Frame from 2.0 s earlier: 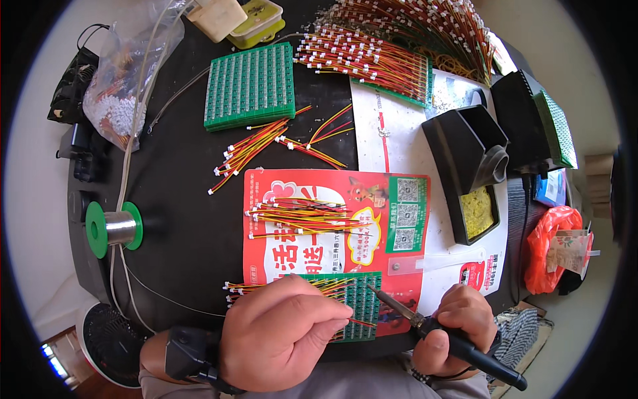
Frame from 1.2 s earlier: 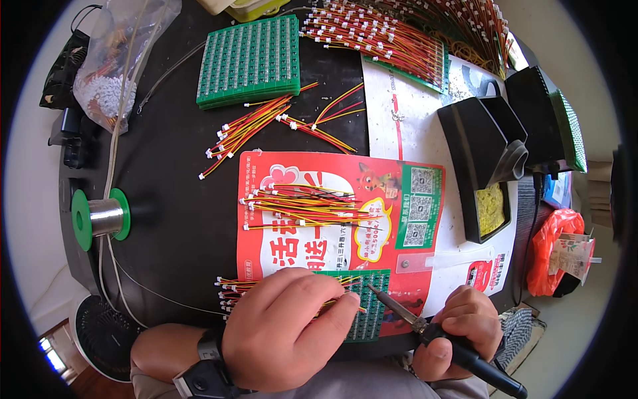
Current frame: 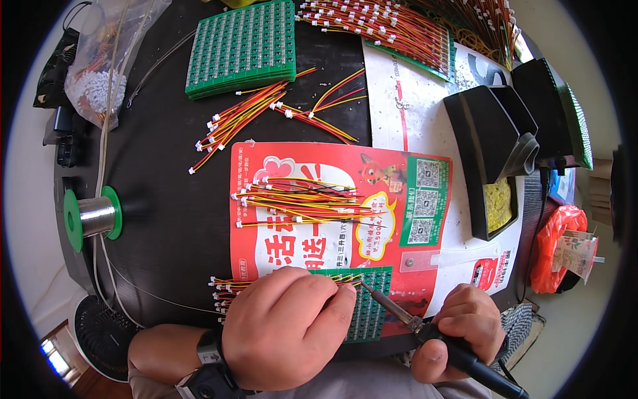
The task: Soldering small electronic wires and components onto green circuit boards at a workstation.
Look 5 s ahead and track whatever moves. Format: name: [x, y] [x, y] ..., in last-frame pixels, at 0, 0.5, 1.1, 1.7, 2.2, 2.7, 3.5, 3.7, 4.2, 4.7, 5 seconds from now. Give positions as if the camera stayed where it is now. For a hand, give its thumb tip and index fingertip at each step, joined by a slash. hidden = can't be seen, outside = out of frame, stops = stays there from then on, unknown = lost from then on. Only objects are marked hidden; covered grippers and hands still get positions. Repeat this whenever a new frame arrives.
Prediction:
black soldering iron: [445, 342] [448, 345] [447, 346] [443, 343] [447, 345] [444, 344] [445, 345] [444, 344] [445, 346] [456, 341] [461, 347]
left hand: [331, 304]/[348, 290] [331, 305]/[351, 289] [332, 308]/[352, 297] [328, 304]/[350, 294] [328, 305]/[349, 294] [327, 308]/[350, 293] [328, 305]/[350, 293] [327, 304]/[349, 293] [327, 304]/[349, 291] [257, 253]/[263, 237] [226, 203]/[228, 186]
right hand: [415, 346]/[443, 324] [422, 354]/[452, 329] [421, 350]/[451, 327] [414, 348]/[441, 326] [417, 351]/[447, 328] [411, 349]/[441, 326] [419, 350]/[444, 327] [417, 350]/[442, 327] [420, 354]/[444, 328] [448, 354]/[465, 322] [448, 351]/[464, 321]

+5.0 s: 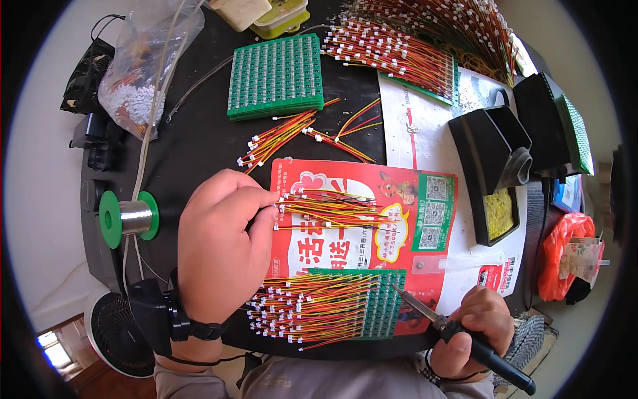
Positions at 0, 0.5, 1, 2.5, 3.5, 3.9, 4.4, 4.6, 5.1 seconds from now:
black soldering iron: [466, 340] [463, 339] [463, 338] [450, 340] stops
red-yellow-black wire lead with white plug: [321, 206] [322, 264] [339, 307] [356, 291] stops
left hand: [262, 211]/[266, 196] [277, 261]/[295, 254] [340, 297]/[350, 283] [353, 306]/[368, 295] [354, 308]/[369, 298] [350, 307]/[363, 302] [347, 307]/[360, 300] [346, 308]/[360, 299] [349, 306]/[366, 297]
right hand: [453, 342]/[468, 317] [446, 345]/[464, 320] [442, 343]/[462, 322] [431, 342]/[450, 326] [425, 347]/[452, 327] stops

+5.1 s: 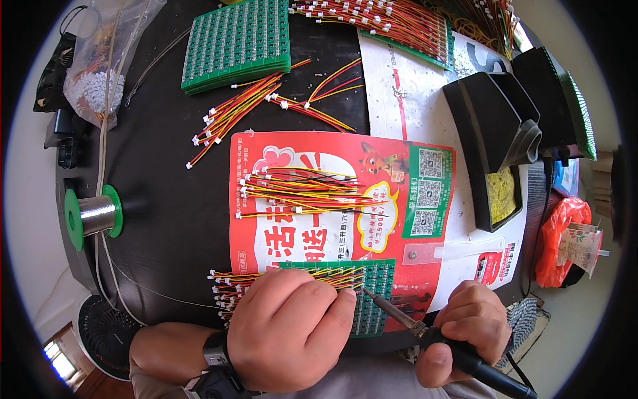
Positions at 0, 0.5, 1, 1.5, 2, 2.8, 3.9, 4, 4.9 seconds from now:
black soldering iron: [449, 345] [446, 345] [458, 344] [465, 344] [466, 343] [460, 344] [447, 347] stops
red-yellow-black wire lead with white plug: [295, 213] [295, 213] [295, 213] [303, 212] [324, 281] [355, 328] [337, 291] stops
left hand: [331, 303]/[350, 294] [330, 303]/[348, 293] [289, 278]/[298, 273] [239, 223]/[240, 211] [288, 282]/[297, 274] [328, 323]/[355, 315] [330, 309]/[343, 301] stops
right hand: [417, 349]/[445, 328] [414, 352]/[443, 328] [443, 355]/[463, 325] [448, 350]/[465, 321] [447, 347]/[467, 319] [435, 349]/[460, 324] [418, 353]/[444, 331] [417, 352]/[444, 330] [418, 358]/[446, 334]

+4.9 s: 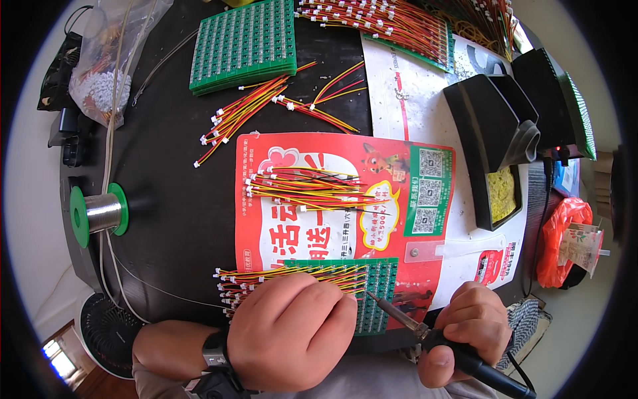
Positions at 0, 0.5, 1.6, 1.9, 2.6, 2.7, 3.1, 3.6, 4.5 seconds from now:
red-yellow-black wire lead with white plug: hidden hidden hidden hidden hidden hidden [309, 195] [331, 274] [333, 326]
left hand: [335, 308]/[348, 301] [339, 309]/[353, 304] [337, 310]/[351, 301] [334, 310]/[348, 302] [315, 299]/[326, 296] [253, 238]/[260, 233] [240, 199]/[240, 194] [280, 282]/[301, 266] [323, 305]/[337, 307]
right hand: [421, 355]/[448, 332] [414, 354]/[447, 328] [419, 350]/[448, 328] [417, 352]/[446, 328] [445, 357]/[464, 329] [442, 355]/[462, 326] [441, 353]/[462, 324] [435, 348]/[459, 324] [438, 347]/[459, 325]

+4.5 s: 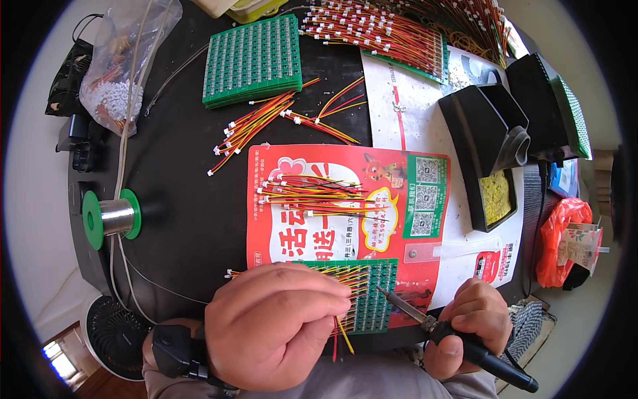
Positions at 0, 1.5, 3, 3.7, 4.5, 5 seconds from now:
black soldering iron: [457, 338] [452, 347] [445, 351] stops
red-yellow-black wire lead with white plug: [337, 321] [353, 309] [347, 296] stops
left hand: [328, 303]/[341, 303] [346, 321]/[359, 314] [339, 313]/[353, 302] [345, 315]/[358, 309] [339, 315]/[353, 307] [339, 314]/[353, 306]
right hand: [436, 342]/[457, 322] [441, 352]/[456, 330] [425, 357]/[447, 338] [421, 352]/[441, 337] stops

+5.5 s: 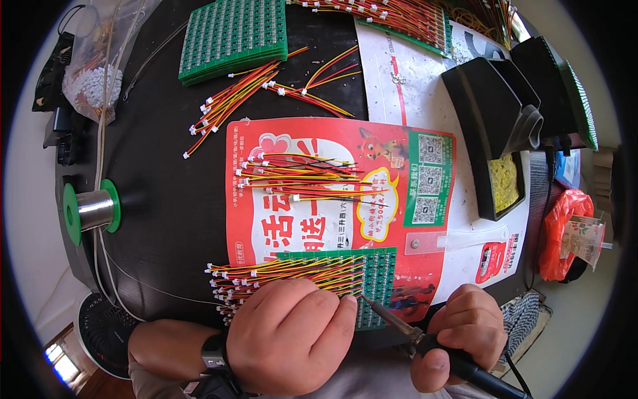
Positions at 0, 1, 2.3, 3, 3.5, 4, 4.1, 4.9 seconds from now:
black soldering iron: [444, 351] [459, 345] [456, 348] [449, 354] [444, 354] stops
red-yellow-black wire lead with white plug: hidden [305, 184] [345, 300] stops
left hand: [336, 311]/[351, 302] [236, 195]/[232, 186] [327, 320]/[352, 314] [335, 314]/[346, 310] [333, 313]/[345, 308] [334, 313]/[344, 309] [336, 317]/[350, 312] [331, 318]/[344, 313]
right hand: [419, 355]/[444, 336] [450, 355]/[467, 324] [441, 352]/[458, 330] [430, 356]/[447, 339] [422, 356]/[442, 339] [423, 360]/[443, 340] [424, 362]/[443, 341] [415, 361]/[440, 341]

